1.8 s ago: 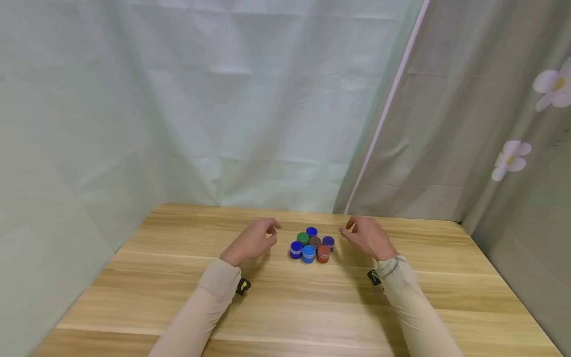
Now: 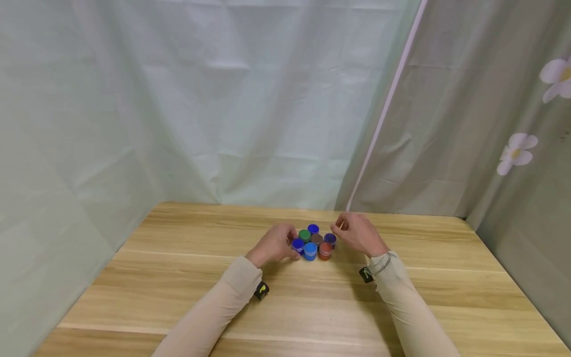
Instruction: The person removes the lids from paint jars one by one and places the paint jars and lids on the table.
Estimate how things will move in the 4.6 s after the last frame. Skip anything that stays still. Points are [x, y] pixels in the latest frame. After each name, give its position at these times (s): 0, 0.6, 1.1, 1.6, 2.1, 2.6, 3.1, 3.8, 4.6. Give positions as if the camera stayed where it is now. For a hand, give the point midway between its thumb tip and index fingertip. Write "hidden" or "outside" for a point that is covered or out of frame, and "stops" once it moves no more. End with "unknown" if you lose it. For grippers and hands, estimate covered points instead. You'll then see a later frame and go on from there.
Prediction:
dark blue paint jar: [298, 248] [297, 247] [295, 243] [296, 237] [301, 233] [309, 231] [312, 229] [314, 230] [317, 233]
dark blue jar lid: [298, 243] [297, 243] [295, 238] [296, 232] [301, 228] [309, 226] [313, 224] [315, 223] [319, 227]
left hand: [289, 251] [289, 250] [286, 246] [288, 240] [293, 235] [301, 233] [307, 232] [305, 230] [309, 233]
right hand: [324, 230] [324, 230] [323, 229] [322, 228] [319, 224] [316, 221] [308, 219] [302, 227] [301, 229]

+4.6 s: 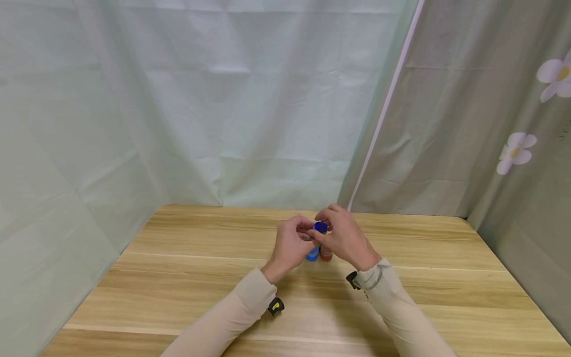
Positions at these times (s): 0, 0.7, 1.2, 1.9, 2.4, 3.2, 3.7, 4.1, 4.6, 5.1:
right hand: [303, 230] [302, 234] [304, 238] [305, 241] [306, 242] [305, 237] stops

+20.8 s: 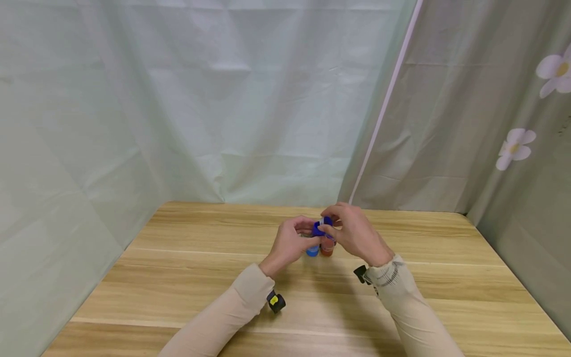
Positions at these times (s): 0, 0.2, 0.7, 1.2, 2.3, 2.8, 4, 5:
dark blue paint jar: [319, 230] [318, 229] [317, 229] [314, 227] [310, 223] [306, 220] [307, 223] [300, 221]
dark blue jar lid: [327, 221] [326, 221] [326, 221] [325, 223] [330, 223] [333, 221] [338, 224] [325, 222]
left hand: [314, 232] [313, 232] [312, 232] [309, 229] [304, 226] [300, 223] [301, 225] [294, 225]

